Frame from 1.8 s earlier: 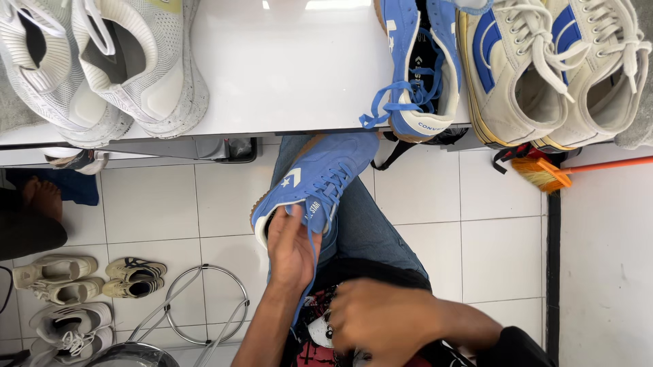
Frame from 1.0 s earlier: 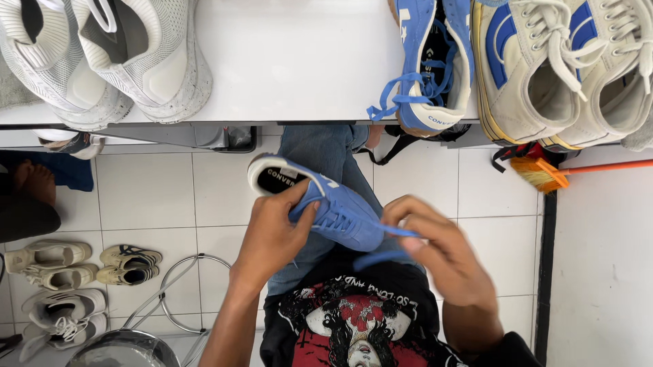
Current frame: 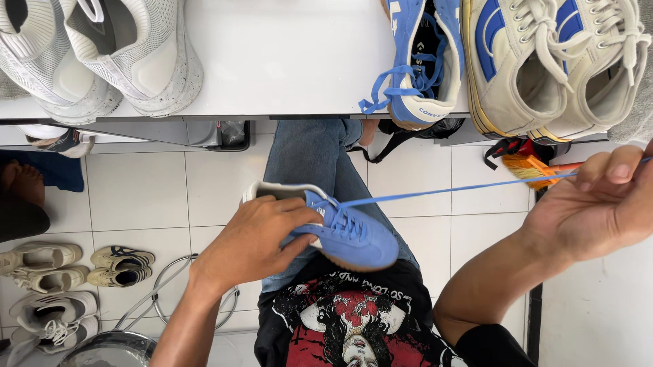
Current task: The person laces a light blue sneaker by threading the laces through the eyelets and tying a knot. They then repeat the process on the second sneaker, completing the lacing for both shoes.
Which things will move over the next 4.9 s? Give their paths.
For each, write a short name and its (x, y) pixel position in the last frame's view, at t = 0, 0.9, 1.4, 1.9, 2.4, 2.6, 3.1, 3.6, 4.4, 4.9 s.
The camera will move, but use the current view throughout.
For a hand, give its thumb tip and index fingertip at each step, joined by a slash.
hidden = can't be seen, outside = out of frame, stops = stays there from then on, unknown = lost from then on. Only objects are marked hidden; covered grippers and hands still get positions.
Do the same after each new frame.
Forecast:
light blue suede sneaker: (329, 226) (334, 229) (331, 222) (326, 216) (330, 220) (331, 226) (313, 238) (313, 207) (319, 178) (316, 175)
blue shoelace: (398, 197) (351, 212) (350, 213) (342, 205) (348, 209) (351, 217) (336, 228) (330, 218) (347, 186) (339, 197)
left hand: (314, 240)/(320, 232) (328, 233)/(334, 227) (329, 228)/(337, 219) (329, 222)/(333, 214) (331, 226)/(338, 221) (327, 238)/(331, 237) (306, 242)/(287, 270) (304, 227)/(309, 245) (313, 204)/(324, 217) (301, 199)/(311, 189)
right hand: outside (379, 197)/(373, 185) (345, 223)/(348, 222) (342, 220)/(339, 221) (344, 225)/(347, 218) (337, 237)/(337, 224) (321, 280)/(327, 280) (315, 257)/(326, 249) (317, 286)/(308, 285) unknown

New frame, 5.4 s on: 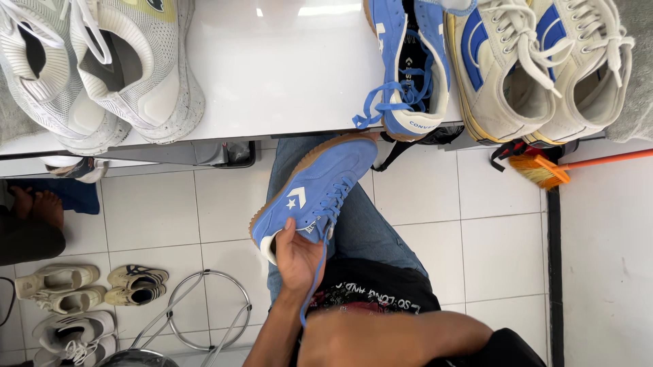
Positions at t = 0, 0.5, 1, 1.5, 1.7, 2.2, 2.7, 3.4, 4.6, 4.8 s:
light blue suede sneaker: (312, 194) (324, 185) (327, 187) (316, 178) (313, 177) (305, 170) (321, 173) (340, 213) (331, 200) (318, 206)
blue shoelace: (331, 216) (340, 202) (346, 207) (332, 202) (332, 202) (325, 199) (335, 199) (352, 230) (341, 215) (341, 226)
left hand: (293, 224)/(293, 198) (296, 222)/(317, 203) (303, 224)/(310, 199) (282, 225)/(291, 194) (281, 224)/(290, 195) (281, 221)/(286, 189) (313, 227)/(309, 195) (325, 246)/(322, 261) (307, 244)/(322, 230) (317, 254)/(328, 236)
right hand: (288, 291)/(269, 290) (324, 240)/(336, 228) (333, 253)/(350, 265) (332, 240)/(341, 244) (338, 247)/(343, 252) (335, 241)/(347, 258) (343, 264)/(362, 277) (387, 190)/(383, 181) (349, 252)/(357, 258) (357, 254)/(357, 266)

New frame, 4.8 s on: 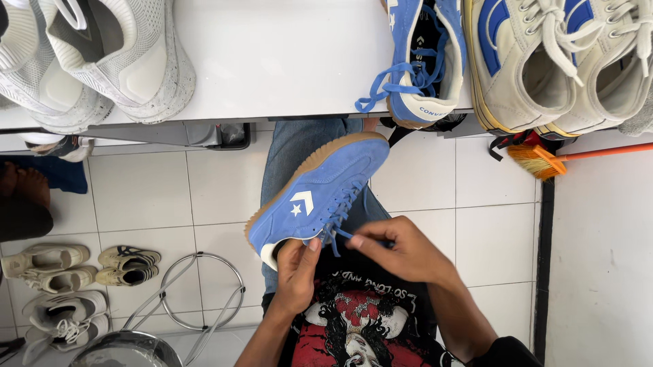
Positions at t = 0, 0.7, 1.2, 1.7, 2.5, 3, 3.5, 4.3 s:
light blue suede sneaker: (316, 196) (313, 193) (314, 190) (315, 190) (318, 189) (317, 188) (316, 190) (309, 184)
blue shoelace: (340, 217) (349, 221) (338, 216) (343, 201) (346, 201) (345, 203) (343, 213) (325, 193)
left hand: (315, 246)/(327, 227) (315, 233)/(327, 219) (301, 223)/(321, 212) (311, 224)/(334, 233) (322, 226)/(341, 241) (326, 224)/(341, 238) (323, 220)/(340, 243) (279, 223)/(297, 206)
right hand: (356, 246)/(355, 259) (628, 286)/(578, 284) (351, 246)/(347, 235) (328, 234)/(327, 229) (333, 229)/(333, 228) (339, 222)/(340, 213) (336, 222)/(334, 217) (335, 234)/(347, 225)

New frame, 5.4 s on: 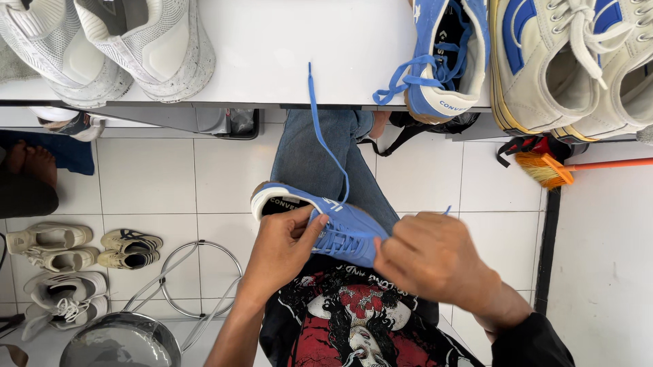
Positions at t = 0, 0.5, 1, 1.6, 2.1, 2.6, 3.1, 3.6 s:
light blue suede sneaker: (326, 224) (313, 209) (322, 217) (314, 212) (318, 217) (324, 223) (314, 214) (316, 215)
blue shoelace: (339, 236) (334, 190) (331, 230) (313, 230) (336, 215) (342, 223) (339, 192) (340, 193)
left hand: (325, 222)/(302, 245) (324, 242)/(329, 230) (318, 241)/(314, 256) (304, 245)/(298, 263) (314, 244)/(319, 237) (311, 249)/(312, 237) (308, 241)/(305, 244) (308, 241)/(305, 245)
right hand: (372, 244)/(406, 265) (354, 254)/(348, 261) (335, 219)/(330, 205) (321, 243)/(310, 234) (375, 239)/(361, 239) (400, 198)/(374, 189) (326, 235)/(319, 235) (329, 241)/(324, 241)

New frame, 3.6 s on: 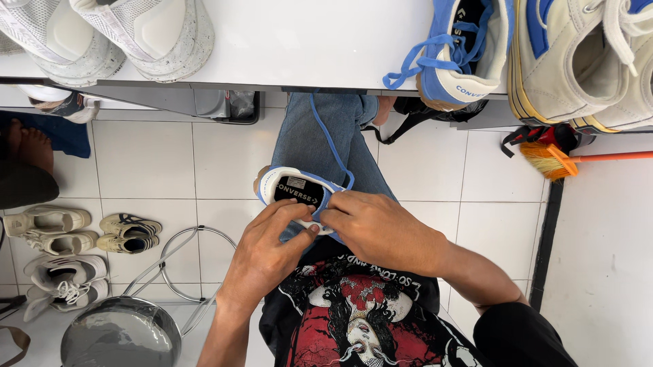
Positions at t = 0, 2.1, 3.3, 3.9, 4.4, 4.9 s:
light blue suede sneaker: (320, 204) (332, 162) (317, 188) (315, 183) stops
blue shoelace: (346, 181) (333, 170) (325, 194) (322, 189) (328, 187) (331, 182)
left hand: (313, 230)/(309, 235) (282, 196)/(236, 135) (294, 213)/(297, 216) (233, 210)/(244, 218) (327, 278)/(345, 273) (357, 236)/(364, 232)
right hand: (334, 230)/(328, 230) outside (339, 225)/(349, 211) (339, 218)/(362, 222) (387, 212)/(405, 233) (382, 278)/(370, 235)

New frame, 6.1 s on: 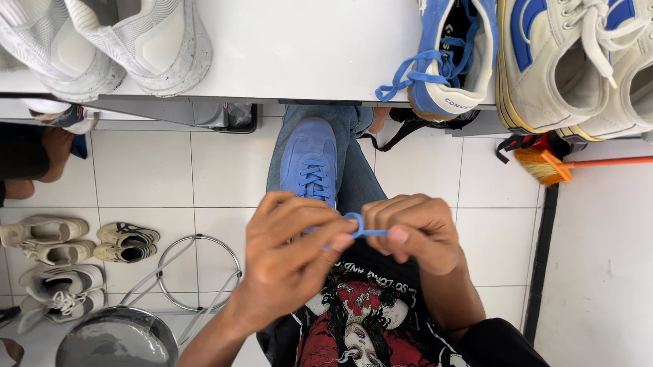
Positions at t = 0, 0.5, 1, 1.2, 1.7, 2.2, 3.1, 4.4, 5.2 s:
blue shoelace: (342, 222) (315, 205) (314, 206) (314, 207) (316, 197) (317, 205) (320, 212) (317, 195) (322, 202)
left hand: (340, 237)/(347, 230) (222, 199)/(233, 200) (285, 219)/(295, 214) (277, 219)/(288, 213) (304, 215)/(324, 223) (284, 266)/(283, 255) (332, 237)/(325, 222) (317, 222)/(317, 201) (298, 217)/(302, 194)
right hand: (397, 237)/(406, 266) (401, 207)/(409, 221) (338, 217)/(336, 219) (345, 224)/(350, 228) (320, 214)/(335, 218) (332, 240)/(346, 190) (341, 238)/(330, 219) (335, 203)/(332, 194) (350, 197)/(348, 212)

